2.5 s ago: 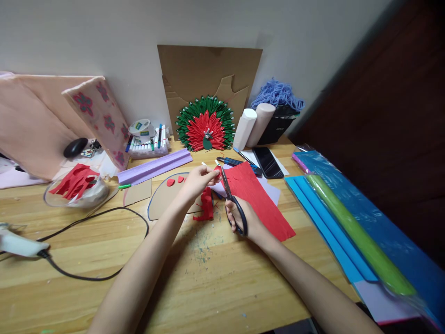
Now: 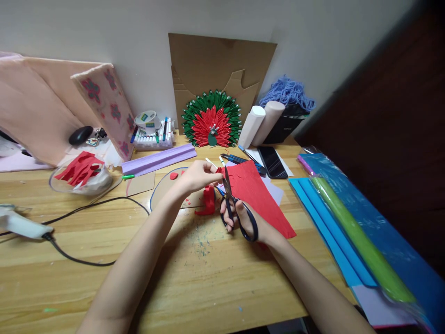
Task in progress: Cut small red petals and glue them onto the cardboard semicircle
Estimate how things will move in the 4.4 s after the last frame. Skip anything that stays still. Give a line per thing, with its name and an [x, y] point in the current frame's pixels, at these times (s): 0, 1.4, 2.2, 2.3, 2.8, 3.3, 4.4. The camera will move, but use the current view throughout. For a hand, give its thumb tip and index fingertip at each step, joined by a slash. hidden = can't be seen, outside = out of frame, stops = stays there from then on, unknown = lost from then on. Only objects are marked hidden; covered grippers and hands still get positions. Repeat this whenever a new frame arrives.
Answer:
black-handled scissors: [232, 203] [230, 204] [228, 205] [228, 204] [246, 189] [262, 182] [266, 181]
small red paper petal: [222, 173] [213, 172] [213, 175] [213, 176] [230, 178] [244, 180] [243, 180]
left hand: [222, 179]/[218, 183] [215, 176]/[208, 183] [216, 179]/[210, 183] [215, 179]/[210, 182] [232, 177]/[228, 179] [244, 178]/[242, 184] [248, 184]/[241, 184]
right hand: [240, 201]/[222, 214] [225, 210]/[228, 217] [227, 213]/[226, 219] [223, 211]/[226, 216] [244, 181]/[231, 195] [244, 179]/[245, 184] [247, 178]/[246, 182]

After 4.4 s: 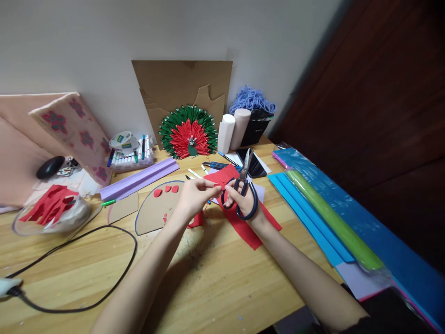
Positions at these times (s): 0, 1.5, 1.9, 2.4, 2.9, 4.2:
black-handled scissors: [243, 185] [238, 190] [235, 191] stops
small red paper petal: [222, 187] [212, 192] [193, 190] [153, 195] [156, 194] [157, 184]
folded red crepe paper scrap: [197, 219] [197, 219] [197, 219] [197, 219] [197, 219] [207, 202]
left hand: [226, 191]/[221, 192] [215, 195]/[217, 193] [201, 193]/[197, 198] [161, 199]/[154, 192] [163, 188]/[161, 189] [206, 193]/[201, 197]
right hand: [225, 185]/[227, 189] [221, 188]/[224, 195] [220, 189]/[222, 196] [218, 193]/[219, 200] [218, 192]/[220, 200] [211, 201]/[219, 197]

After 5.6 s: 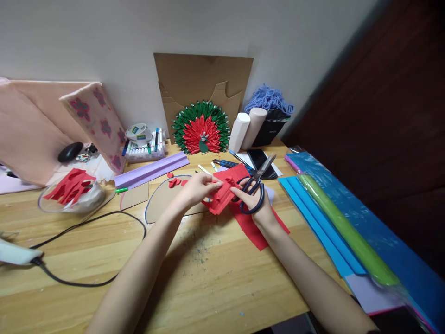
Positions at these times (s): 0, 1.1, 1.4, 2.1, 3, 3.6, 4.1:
black-handled scissors: [254, 185] [250, 186] [248, 188] [263, 188] [220, 213] [226, 207] [227, 210]
folded red crepe paper scrap: [222, 196] [225, 189] [223, 193] [226, 179] [190, 159] [205, 167] [203, 166]
left hand: [229, 186]/[224, 188] [224, 173]/[217, 185] [225, 179]/[219, 182] [226, 172]/[221, 174] [197, 160]/[195, 161] [214, 168]/[211, 168] [211, 166]/[208, 167]
right hand: [231, 187]/[240, 185] [229, 192]/[237, 188] [232, 188]/[235, 191] [239, 183]/[247, 185] [218, 208]/[210, 223] [230, 200]/[218, 217] [227, 204]/[220, 216]

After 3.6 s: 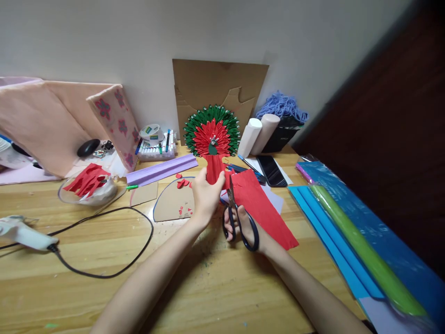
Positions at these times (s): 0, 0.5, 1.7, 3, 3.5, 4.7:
black-handled scissors: [234, 212] [235, 214] [237, 205] [245, 199] [265, 189] [235, 211]
folded red crepe paper scrap: [216, 170] [213, 169] [223, 177] [229, 188] [233, 189] [199, 165]
left hand: [225, 172]/[221, 171] [222, 170]/[218, 170] [230, 178]/[227, 182] [234, 192]/[231, 196] [234, 194]/[229, 192] [208, 160]/[204, 164]
right hand: [240, 205]/[225, 220] [236, 208]/[227, 220] [239, 199]/[230, 214] [248, 190]/[237, 205] [239, 193]/[252, 194] [246, 207]/[223, 220]

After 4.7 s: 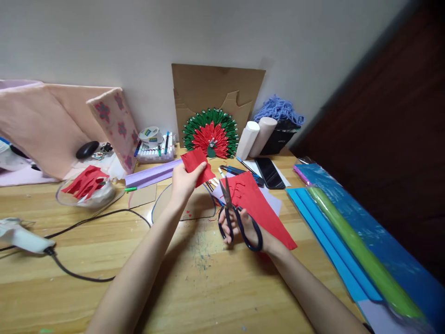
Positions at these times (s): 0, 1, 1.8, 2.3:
folded red crepe paper scrap: [197, 167] [213, 177] [216, 180] [223, 185]
left hand: [207, 162]/[202, 166] [224, 175]/[219, 174] [227, 180]/[223, 183] [236, 185]/[229, 188]
right hand: [244, 209]/[221, 222] [240, 211]/[225, 220] [232, 206]/[226, 219] [236, 202]/[227, 215]

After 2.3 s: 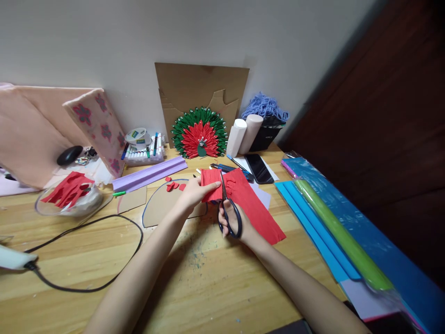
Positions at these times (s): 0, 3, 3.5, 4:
black-handled scissors: [226, 204] [241, 197] stops
folded red crepe paper scrap: [212, 184] [227, 191] stops
left hand: [225, 183]/[219, 186] [230, 194]/[227, 194] stops
right hand: [225, 199]/[218, 213] [258, 170]/[269, 170] [258, 173]/[269, 171] [264, 165]/[265, 166]

